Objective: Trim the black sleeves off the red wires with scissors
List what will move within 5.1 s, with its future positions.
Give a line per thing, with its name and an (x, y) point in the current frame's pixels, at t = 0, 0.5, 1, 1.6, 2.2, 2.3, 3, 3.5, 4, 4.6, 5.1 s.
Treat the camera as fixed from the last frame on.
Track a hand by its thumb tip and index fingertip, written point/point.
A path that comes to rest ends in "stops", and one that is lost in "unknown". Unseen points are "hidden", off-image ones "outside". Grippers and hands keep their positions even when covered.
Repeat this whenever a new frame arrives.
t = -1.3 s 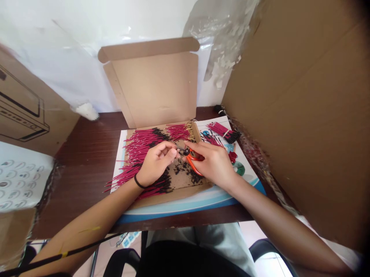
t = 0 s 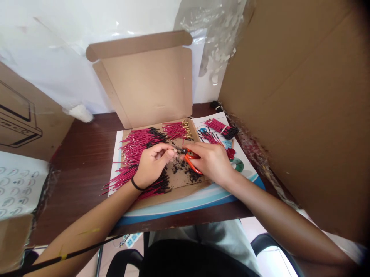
left hand: (176, 150)/(174, 153) (176, 148)/(174, 152) (177, 150)/(175, 155) (175, 147)/(175, 153) (176, 149)/(175, 155) (176, 149)/(176, 155) (170, 146)/(173, 148) (177, 150)/(174, 152) stops

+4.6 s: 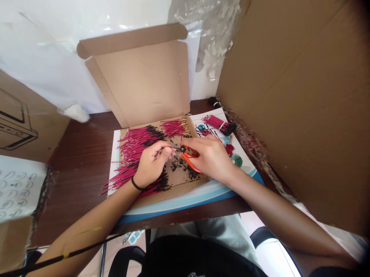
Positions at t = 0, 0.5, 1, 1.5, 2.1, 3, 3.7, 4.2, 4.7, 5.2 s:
red wire with black sleeve: (168, 148) (168, 150) (165, 147) (161, 143) (166, 150) stops
left hand: (174, 146)/(174, 151) (175, 148)/(175, 154) (174, 146)/(171, 148) (163, 142)/(168, 142) (174, 150)/(172, 148) (173, 149)/(176, 150) (175, 151)/(176, 152) (175, 149)/(178, 150) stops
right hand: (181, 152)/(179, 144) (181, 154)/(182, 151) (184, 149)/(180, 141) (183, 151)/(179, 139) (178, 156)/(179, 145) (184, 153)/(178, 145) (183, 153)/(179, 147) (183, 150)/(181, 145) (184, 152)/(181, 146) (185, 149)/(182, 143)

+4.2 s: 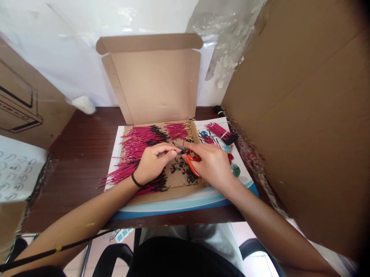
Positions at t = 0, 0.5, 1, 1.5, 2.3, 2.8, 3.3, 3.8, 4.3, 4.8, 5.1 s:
orange-handled scissors: (189, 158) (188, 158) (190, 158) (189, 159) (192, 160) (214, 143) (206, 145) (201, 149) (199, 150) (190, 161) (188, 160)
red wire with black sleeve: (169, 152) (169, 152) (170, 152) (170, 153) (175, 153) (203, 136) hidden hidden hidden hidden hidden
red wire with black sleeve: hidden hidden hidden hidden hidden hidden hidden (157, 155) (159, 145) (167, 149) (168, 151)
left hand: (177, 152)/(180, 153) (176, 152)/(180, 153) (177, 151)/(181, 153) (178, 153)/(181, 155) (176, 152)/(176, 152) (153, 132)/(151, 146) (161, 160)/(163, 159) (161, 157)/(162, 160) (162, 142)/(160, 144) (173, 149)/(172, 149) (175, 151)/(174, 151)
right hand: (185, 153)/(184, 148) (186, 155)/(183, 150) (187, 153)/(184, 146) (190, 156)/(187, 154) (176, 164)/(174, 153) (204, 140)/(201, 130) (206, 142)/(205, 133) (201, 146)/(197, 138) (202, 147)/(195, 136) (188, 156)/(182, 144) (182, 158)/(181, 144)

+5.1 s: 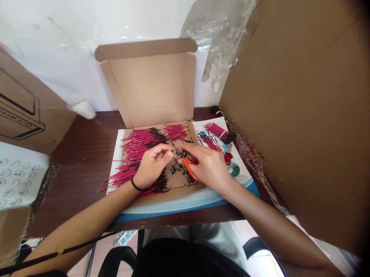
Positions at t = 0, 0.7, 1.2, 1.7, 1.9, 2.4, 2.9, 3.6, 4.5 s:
left hand: (174, 152)/(173, 152) (174, 155)/(172, 156) (177, 155)/(175, 158) (175, 153)/(173, 157) (176, 153)/(174, 160) (176, 154)/(175, 160) (176, 154)/(176, 152) (174, 152)/(173, 153) (177, 154)/(173, 158)
right hand: (181, 159)/(180, 145) (178, 163)/(179, 150) (182, 159)/(181, 150) (180, 160)/(179, 150) (181, 162)/(179, 151) (182, 161)/(181, 152) (185, 155)/(182, 146) (183, 157)/(181, 148) (181, 160)/(183, 155)

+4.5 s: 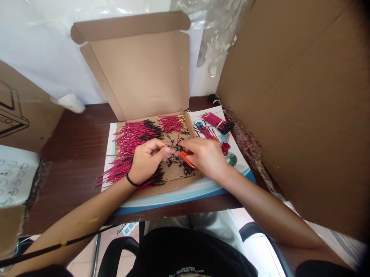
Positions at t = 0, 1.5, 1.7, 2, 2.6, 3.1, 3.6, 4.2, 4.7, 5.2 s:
right hand: (177, 152)/(179, 147) (181, 149)/(178, 144) (179, 150)/(178, 146) (179, 152)/(177, 148) (180, 149)/(176, 143) (180, 151)/(179, 146) (179, 150)/(176, 144) (181, 148)/(179, 144) (180, 151)/(178, 148) (183, 146)/(178, 138)

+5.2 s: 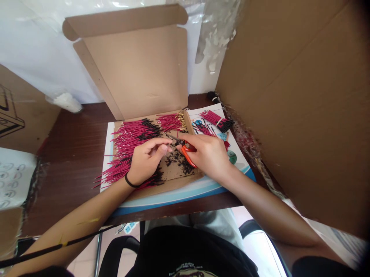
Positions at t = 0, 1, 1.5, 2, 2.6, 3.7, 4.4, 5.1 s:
right hand: (181, 145)/(177, 136) (180, 149)/(180, 147) (178, 150)/(175, 144) (179, 147)/(181, 146) (177, 150)/(178, 147) (179, 146)/(175, 137) (178, 148)/(176, 141) (177, 149)/(175, 143)

